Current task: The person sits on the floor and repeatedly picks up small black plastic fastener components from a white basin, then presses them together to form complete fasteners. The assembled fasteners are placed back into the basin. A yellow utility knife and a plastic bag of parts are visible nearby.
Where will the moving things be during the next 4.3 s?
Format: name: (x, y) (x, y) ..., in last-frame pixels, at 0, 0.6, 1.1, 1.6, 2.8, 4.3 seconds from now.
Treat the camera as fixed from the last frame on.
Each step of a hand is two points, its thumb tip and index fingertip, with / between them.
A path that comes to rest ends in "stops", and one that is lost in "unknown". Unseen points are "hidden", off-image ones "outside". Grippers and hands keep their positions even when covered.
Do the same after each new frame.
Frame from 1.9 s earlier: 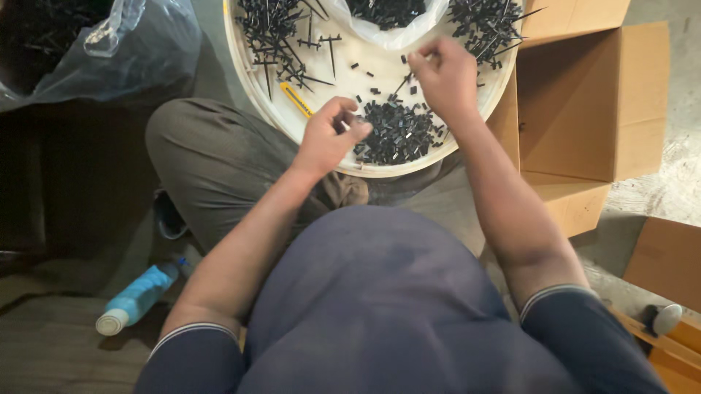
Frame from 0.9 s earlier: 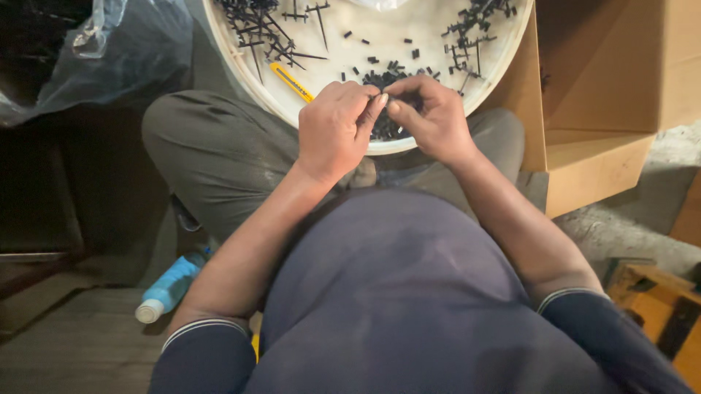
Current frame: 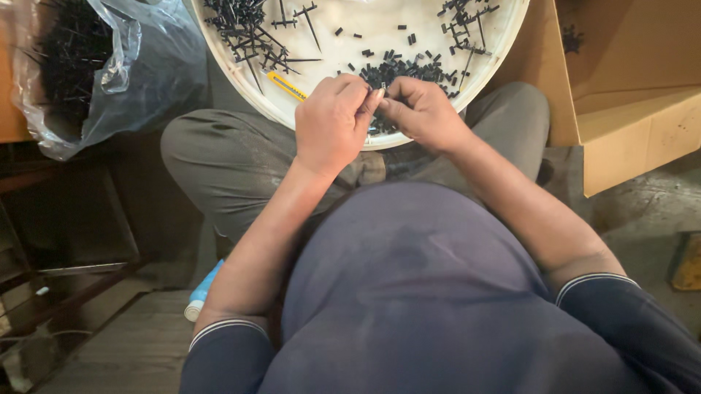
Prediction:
black plastic sprue with small parts: (380, 93) (340, 77) (382, 93) (385, 105) (343, 125) hidden
black plastic sprue with small parts: (469, 57) (469, 57) (469, 57) (469, 57) (465, 50) (385, 98)
left hand: (382, 95)/(370, 97) (361, 76)/(356, 99) (380, 92)/(362, 106) (386, 106)/(369, 114) (338, 97)/(341, 110) (381, 106)/(377, 105)
right hand: (382, 103)/(390, 112) (410, 95)/(414, 100) (392, 99)/(391, 99) (402, 99)/(399, 106) (459, 64)/(473, 56) (393, 98)/(400, 100)

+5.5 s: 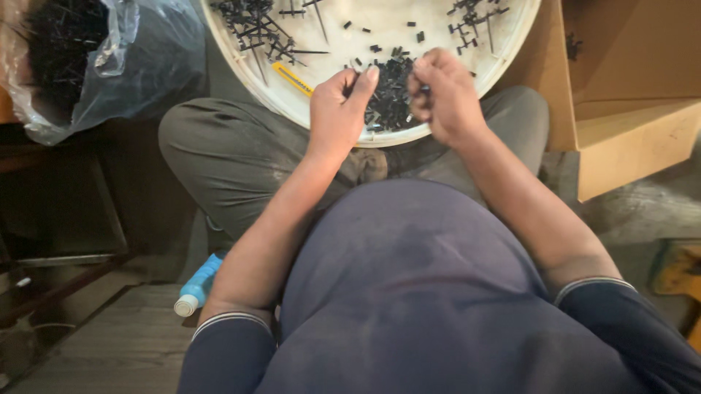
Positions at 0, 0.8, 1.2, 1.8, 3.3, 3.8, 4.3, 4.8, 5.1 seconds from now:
black plastic sprue with small parts: (356, 72) (392, 87) (352, 83) (300, 91) hidden hidden hidden hidden hidden
black plastic sprue with small parts: (461, 37) (461, 37) (461, 37) (474, 32) (401, 82) (407, 83) (380, 77) (389, 81) (348, 57)
left hand: (371, 71)/(354, 104) (389, 89)/(376, 90) (354, 84)/(348, 105) (333, 82)/(320, 95) (400, 87)/(391, 88) (403, 90)/(394, 86) (381, 74)/(373, 85) (382, 75)/(369, 90) (365, 56)/(359, 82)
right hand: (416, 66)/(421, 72) (411, 80)/(404, 87) (374, 115)/(384, 114) (465, 49)/(478, 45) (406, 76)/(412, 85) (421, 58)/(419, 74) (393, 98)/(408, 94) (394, 95)/(406, 93) (425, 62)/(433, 70)

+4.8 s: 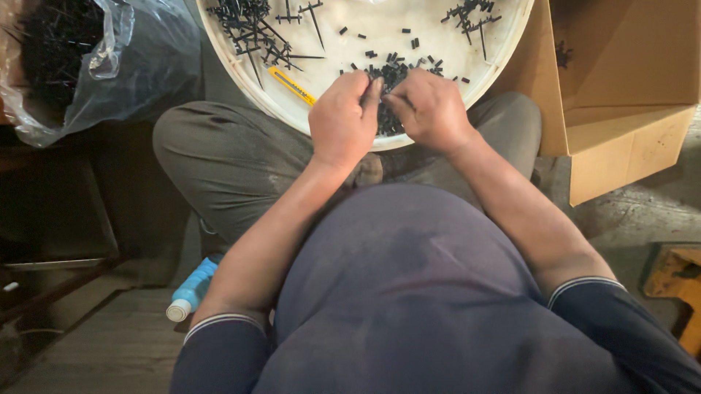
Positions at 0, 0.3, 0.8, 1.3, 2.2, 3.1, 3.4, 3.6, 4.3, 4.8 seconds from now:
black plastic sprue with small parts: (382, 88) (342, 63) (383, 86) (386, 88) (319, 122) hidden hidden hidden hidden hidden
black plastic sprue with small parts: hidden hidden hidden hidden hidden (407, 68) (374, 82) (366, 85) (379, 87) (339, 76)
left hand: (375, 82)/(363, 96) (358, 62)/(353, 88) (382, 83)/(368, 94) (386, 85)/(370, 92) (305, 81)/(305, 89) (399, 90)/(397, 67) (368, 88)/(362, 75) (368, 86)/(364, 84) (379, 85)/(370, 82) (357, 71)/(350, 96)
right hand: (388, 101)/(400, 99) (418, 68)/(426, 75) (392, 95)/(396, 90) (405, 87)/(402, 92) (466, 48)/(471, 35) (413, 67)/(414, 61) (388, 86)/(386, 79) (376, 96)/(376, 83) (394, 92)/(393, 95) (412, 82)/(414, 82)

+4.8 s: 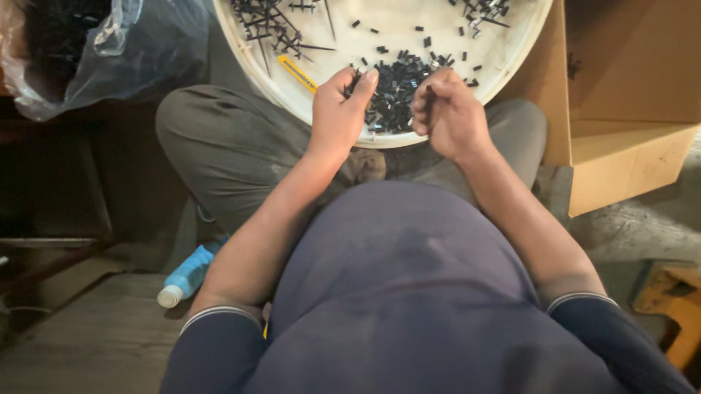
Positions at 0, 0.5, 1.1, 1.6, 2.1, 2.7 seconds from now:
black plastic sprue with small parts: (356, 77) (406, 89) (402, 92) (357, 83) (370, 88) (349, 75)
left hand: (375, 73)/(365, 98) (405, 90)/(389, 99) (400, 89)/(388, 91) (370, 82)/(373, 94) (388, 82)/(373, 93) (352, 62)/(357, 68)
right hand: (429, 89)/(430, 89) (407, 88)/(410, 99) (401, 96)/(401, 107) (389, 113)/(401, 111) (402, 113)/(410, 113) (466, 48)/(465, 51)

